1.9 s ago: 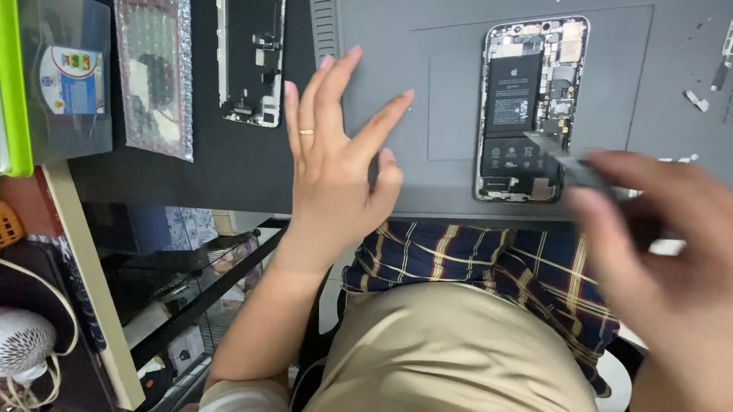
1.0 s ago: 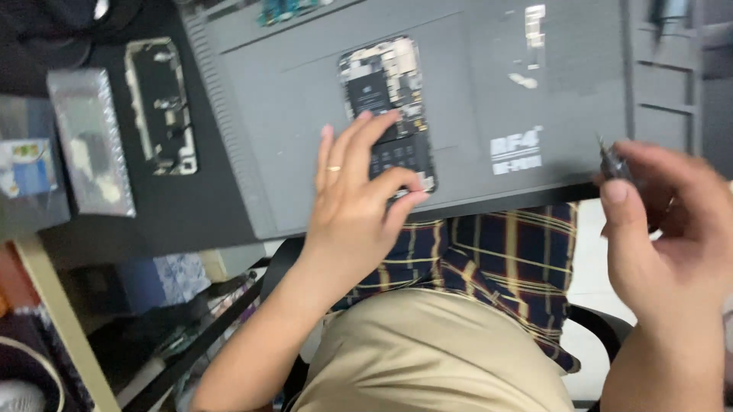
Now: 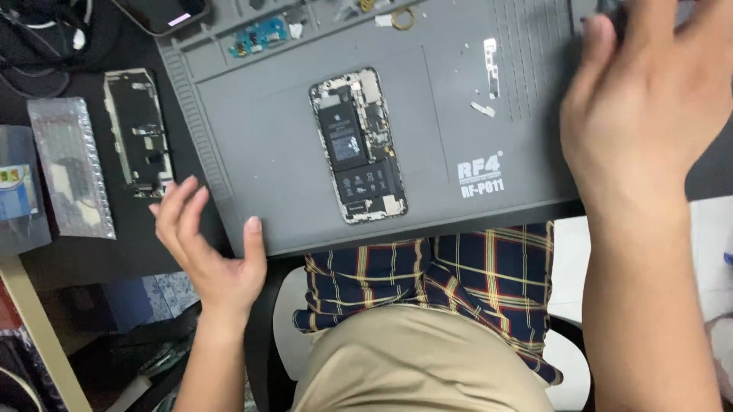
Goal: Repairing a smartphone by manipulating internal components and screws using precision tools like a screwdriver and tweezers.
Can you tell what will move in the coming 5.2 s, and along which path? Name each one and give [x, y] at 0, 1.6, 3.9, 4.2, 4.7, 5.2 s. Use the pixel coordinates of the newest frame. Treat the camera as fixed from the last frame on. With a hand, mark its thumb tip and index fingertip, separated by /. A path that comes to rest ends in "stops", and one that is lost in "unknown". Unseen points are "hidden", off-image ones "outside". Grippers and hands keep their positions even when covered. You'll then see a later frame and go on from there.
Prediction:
dark gray precision screwdriver: hidden hidden [544, 206] [417, 220] [399, 222] [392, 219]
left hand: [250, 220]/[207, 194] [227, 230]/[221, 209] [230, 228]/[238, 208] [225, 229]/[239, 208] [222, 230]/[237, 210] [320, 216]/[317, 205]
right hand: [607, 17]/[634, 7] [431, 217]/[448, 201] [531, 222]/[532, 230] [387, 219]/[406, 207] [373, 219]/[391, 205] [411, 224]/[387, 241]

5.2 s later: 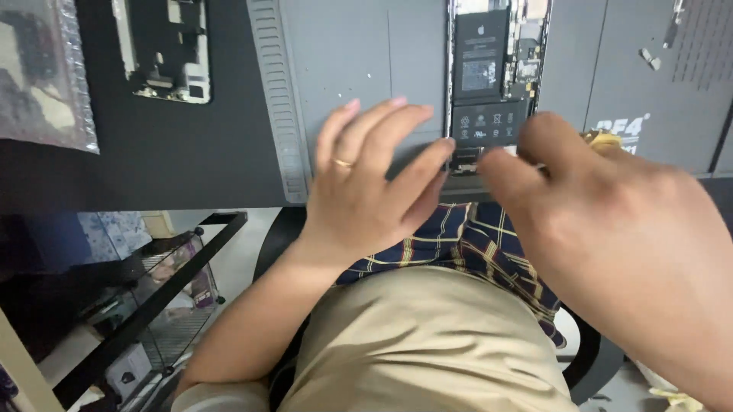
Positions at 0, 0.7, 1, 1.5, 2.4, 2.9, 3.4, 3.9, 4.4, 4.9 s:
dark gray precision screwdriver: [545, 175] [526, 168] [576, 182] [610, 195] [597, 198] [610, 203] [617, 202] [622, 201] [619, 202] [615, 202]
left hand: [439, 159]/[446, 144] [446, 158]/[453, 149] [447, 147]/[458, 144] [484, 129]/[488, 141] [487, 151]/[481, 145] [487, 128]/[489, 155] [499, 145]/[498, 143] [495, 148]/[488, 148] [497, 137]/[500, 142] [490, 138]/[502, 148]
right hand: [569, 184]/[546, 201] [527, 184]/[514, 157] [575, 199]/[569, 168] [589, 198]/[605, 179] [586, 196]/[600, 185] [595, 200]/[610, 189] [602, 200]/[618, 190] [606, 200]/[619, 189] [604, 202]/[618, 190] [600, 201]/[614, 190]

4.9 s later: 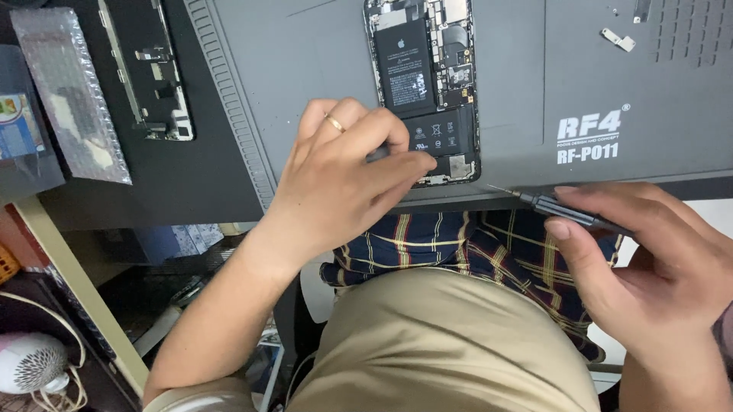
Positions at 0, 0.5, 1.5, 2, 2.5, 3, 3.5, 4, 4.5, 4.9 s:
dark gray precision screwdriver: [573, 214] [567, 213] [492, 236] [501, 233] [561, 207] [495, 189] [498, 193] [495, 186] [496, 185] [518, 175]
tiny screw: hidden hidden [405, 221] [263, 73] [270, 70] stops
left hand: [418, 155]/[421, 167] [394, 121]/[390, 168] [383, 216]/[383, 220] [247, 83]/[242, 90] [231, 81]/[243, 69] [384, 192]/[382, 164] [380, 179]/[384, 157] [387, 168]/[393, 159] [387, 170]/[399, 152] [390, 166]/[400, 150]
right hand: [554, 212]/[573, 200] [554, 216]/[572, 199] [476, 244]/[484, 218] [483, 241]/[500, 217] [530, 213]/[555, 186] [460, 185]/[478, 168] [458, 192]/[481, 170] [456, 189]/[479, 164] [458, 188]/[482, 162] [481, 174]/[495, 162]

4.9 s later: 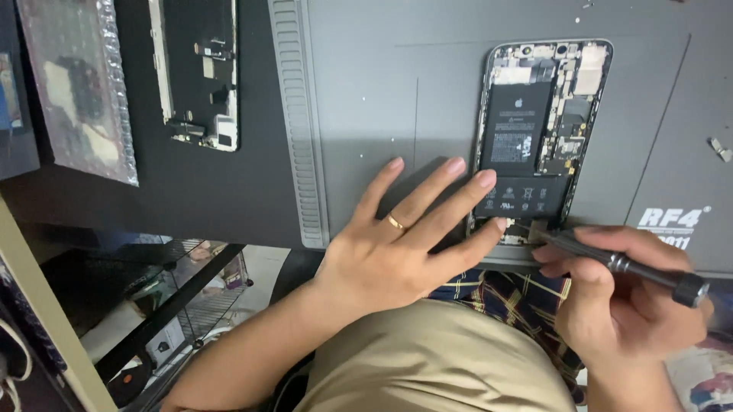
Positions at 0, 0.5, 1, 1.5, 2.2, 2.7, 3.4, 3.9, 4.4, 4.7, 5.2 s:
dark gray precision screwdriver: [619, 262] [584, 290] [560, 304] [548, 311] [539, 308] [538, 309] [709, 311] [582, 276] [580, 267] [592, 252] [596, 304]
left hand: [483, 229]/[500, 216] [490, 238]/[500, 212] [487, 231]/[497, 212] [488, 230]/[498, 212] [485, 227]/[495, 214] [486, 227]/[495, 213] [486, 223]/[493, 215] [482, 227]/[489, 208] [481, 222]/[486, 206] [482, 224]/[486, 203] [481, 247]/[482, 223]
right hand: [582, 255]/[582, 238] [550, 280]/[554, 260] [537, 285]/[545, 265] [518, 293]/[536, 274] [509, 299]/[528, 280] [508, 299]/[528, 282] [663, 293]/[639, 280] [568, 267]/[549, 238] [557, 260]/[547, 236] [547, 251]/[558, 239] [570, 288]/[550, 263]

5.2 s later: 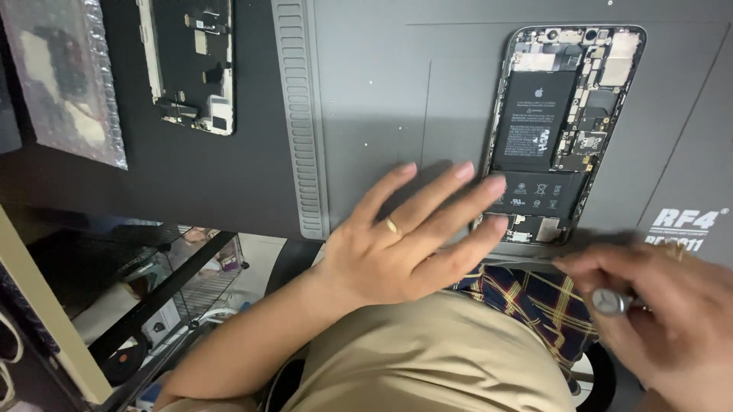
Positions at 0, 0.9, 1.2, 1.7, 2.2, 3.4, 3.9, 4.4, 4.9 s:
dark gray precision screwdriver: [613, 302] [669, 362] [688, 362] [724, 353] [587, 306] [603, 304] outside outside hidden
left hand: [498, 240]/[502, 216] [319, 54]/[310, 50] [314, 33]/[295, 20] [503, 223]/[523, 226] [503, 233]/[516, 230] [507, 240]/[516, 224] [515, 236]/[547, 234] [505, 254]/[544, 237] [510, 245]/[550, 234]
right hand: [586, 285]/[566, 258] [617, 319]/[614, 300] [638, 318]/[639, 306] outside/[661, 297] [572, 318]/[563, 257] [597, 294]/[574, 250] outside outside outside

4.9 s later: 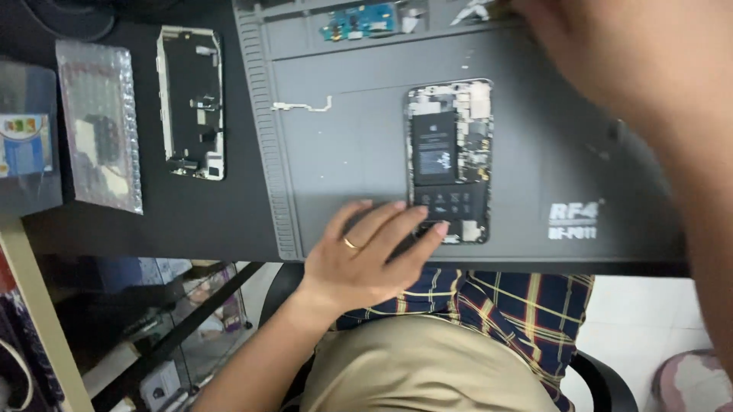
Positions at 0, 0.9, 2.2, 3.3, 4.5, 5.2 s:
curved metal tweezers: hidden [495, 262] [489, 262] [486, 259] [550, 288] [509, 271]
left hand: [420, 243]/[442, 229] [412, 234]/[410, 224] [406, 235]/[410, 223] [408, 239]/[416, 219] stops
right hand: [525, 33]/[539, 13] [477, 261]/[487, 250] [469, 255]/[477, 252] [466, 251]/[474, 247] [591, 271]/[539, 273] [470, 261]/[476, 244]

